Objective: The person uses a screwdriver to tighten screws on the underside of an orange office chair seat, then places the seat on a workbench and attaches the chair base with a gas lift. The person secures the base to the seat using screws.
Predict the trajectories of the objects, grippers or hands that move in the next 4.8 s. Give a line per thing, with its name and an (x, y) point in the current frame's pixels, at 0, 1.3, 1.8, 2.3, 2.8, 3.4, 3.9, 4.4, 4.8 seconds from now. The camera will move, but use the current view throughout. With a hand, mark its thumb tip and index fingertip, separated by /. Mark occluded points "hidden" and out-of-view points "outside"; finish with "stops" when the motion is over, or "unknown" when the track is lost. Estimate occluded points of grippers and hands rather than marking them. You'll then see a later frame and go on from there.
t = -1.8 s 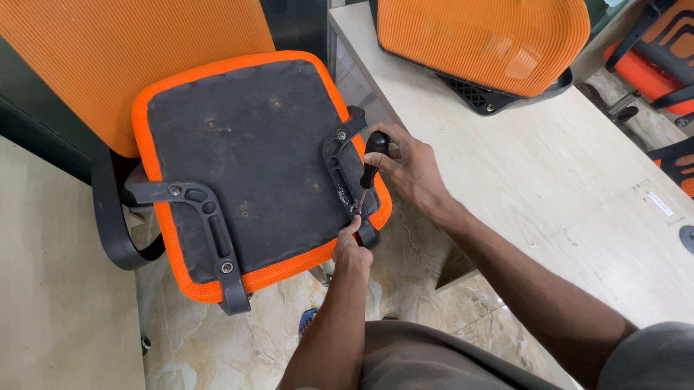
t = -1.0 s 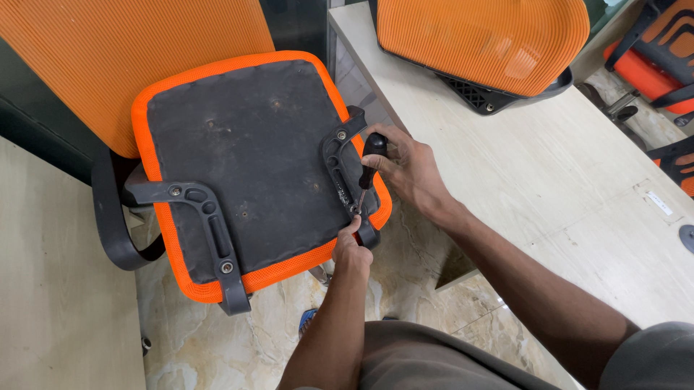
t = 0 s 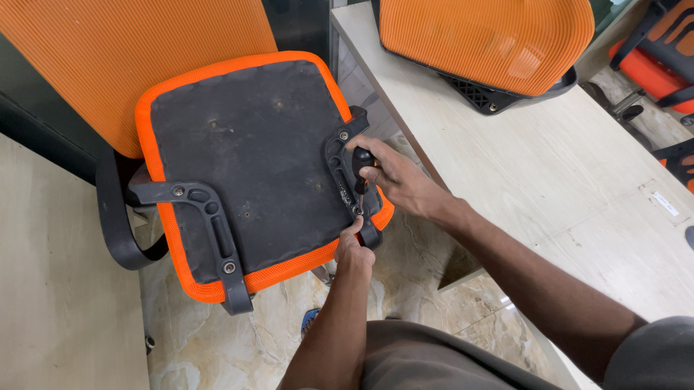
black-handled screwdriver: (362, 181) (367, 175) (363, 180) (360, 181) (361, 179) (363, 183) (365, 164) (367, 177) (367, 175)
right hand: (361, 174)/(348, 153) (360, 167)/(363, 138) (354, 176)/(362, 143) (354, 180)/(356, 147) (354, 179)/(355, 146) (358, 175)/(349, 153) (347, 165)/(360, 146) (358, 168)/(358, 146) (355, 159)/(356, 139)

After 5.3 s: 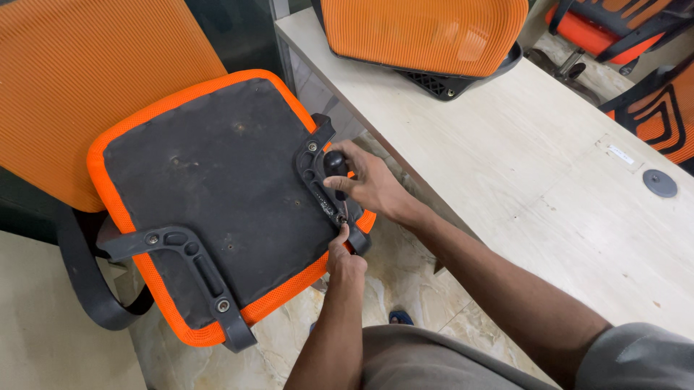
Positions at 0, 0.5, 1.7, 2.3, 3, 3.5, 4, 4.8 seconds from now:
orange chair seat with black underside and armrests: (228, 203) (232, 195) (233, 199) (232, 201) (232, 194) (237, 192) stops
right hand: (324, 183)/(325, 156) (345, 166)/(341, 151) (338, 185)/(329, 169) (338, 193)/(322, 172) (326, 178)/(331, 157) (319, 178)/(317, 157) (327, 175)/(314, 157) (323, 183)/(310, 169)

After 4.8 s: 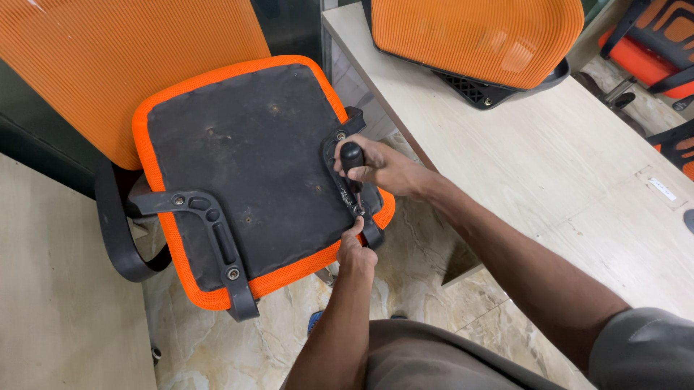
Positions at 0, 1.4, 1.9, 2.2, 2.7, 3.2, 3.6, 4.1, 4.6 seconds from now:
black-handled screwdriver: (355, 179) (351, 176) (369, 180) (405, 189) (414, 247) (416, 247) (419, 241) stops
orange chair seat with black underside and armrests: (260, 179) (262, 179) (249, 183) (248, 182) (252, 176) (258, 183) (265, 181) (257, 184) (253, 200)
left hand: (361, 216)/(359, 222) (365, 218)/(362, 226) (358, 216)/(360, 231) (345, 217)/(360, 235) (359, 218)/(378, 227) (382, 220)/(395, 226) (384, 165)/(371, 178) (387, 194)/(388, 180) (391, 204)/(386, 193)
right hand: (350, 179)/(339, 164) (344, 184)/(348, 159) (358, 175)/(362, 155) (388, 168)/(398, 157) (396, 214)/(402, 213) (402, 211)/(410, 213) (399, 202)/(402, 211) (389, 208)/(395, 212) (388, 211)/(391, 214)

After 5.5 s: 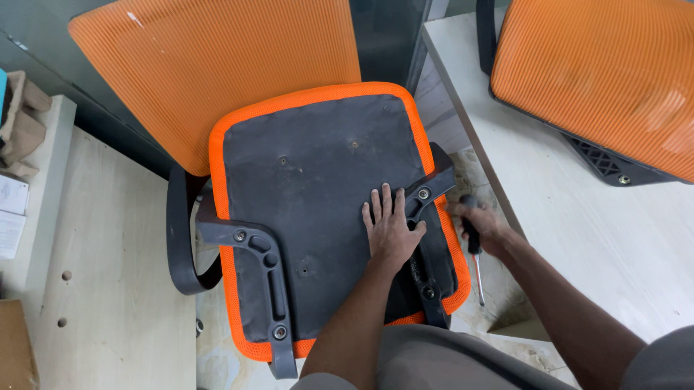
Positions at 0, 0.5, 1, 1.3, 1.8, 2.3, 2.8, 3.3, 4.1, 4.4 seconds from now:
black-handled screwdriver: (474, 245) (471, 155) (454, 150) (456, 149) (463, 159) (452, 162) (437, 167) (437, 164) (427, 167) (426, 173)
right hand: (450, 210)/(457, 208) (477, 127)/(488, 116) (450, 133)/(472, 110) (452, 114)/(466, 115) (471, 130)/(471, 142) (457, 138)/(454, 146) (434, 136)/(432, 157) (437, 128)/(440, 151) (415, 123)/(423, 156) (424, 122)/(418, 157)

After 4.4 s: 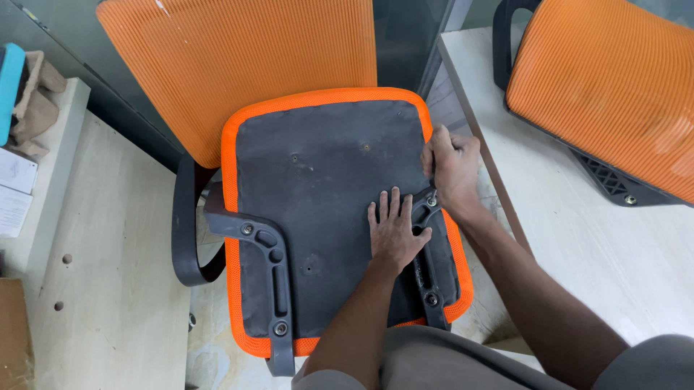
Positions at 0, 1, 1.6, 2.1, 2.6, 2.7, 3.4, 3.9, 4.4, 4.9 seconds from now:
black-handled screwdriver: (436, 179) (445, 175) (484, 186) (572, 250) outside outside outside outside outside outside
orange chair seat with black underside and armrests: (340, 222) (338, 225) (313, 233) (296, 222) (325, 181) stops
left hand: (428, 231)/(408, 196) (428, 234)/(408, 198) (428, 239)/(407, 207) (429, 238)/(412, 209) (520, 304)/(514, 267) (593, 363)/(600, 333) outside outside outside outside
right hand: (438, 128)/(429, 162) (453, 113)/(446, 145) (504, 156)/(496, 177) (627, 280)/(603, 278) outside outside outside outside outside outside

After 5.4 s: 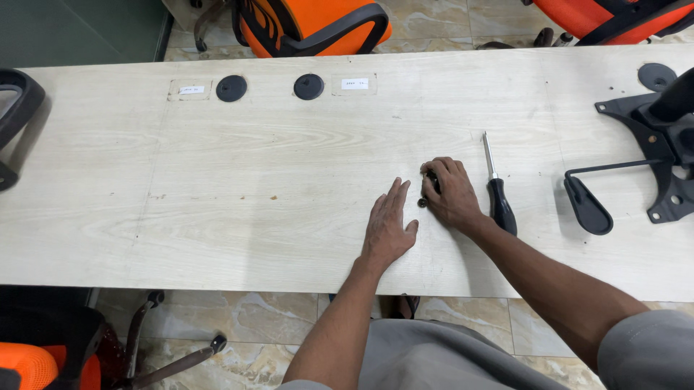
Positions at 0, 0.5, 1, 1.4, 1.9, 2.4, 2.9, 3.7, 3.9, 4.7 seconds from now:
bunch of screws and washers: (432, 182) (437, 184) (443, 185) (444, 193) (444, 193) hidden hidden hidden hidden hidden
left hand: (416, 225)/(405, 181) (399, 224)/(402, 187) (391, 219)/(392, 200) (394, 232)/(394, 224) (286, 278)/(288, 274) outside outside outside outside outside
right hand: (423, 183)/(426, 172) (409, 221)/(407, 208) (435, 181)/(436, 174) (402, 226)/(400, 209) (301, 281)/(292, 266) outside/(101, 380) outside outside outside outside

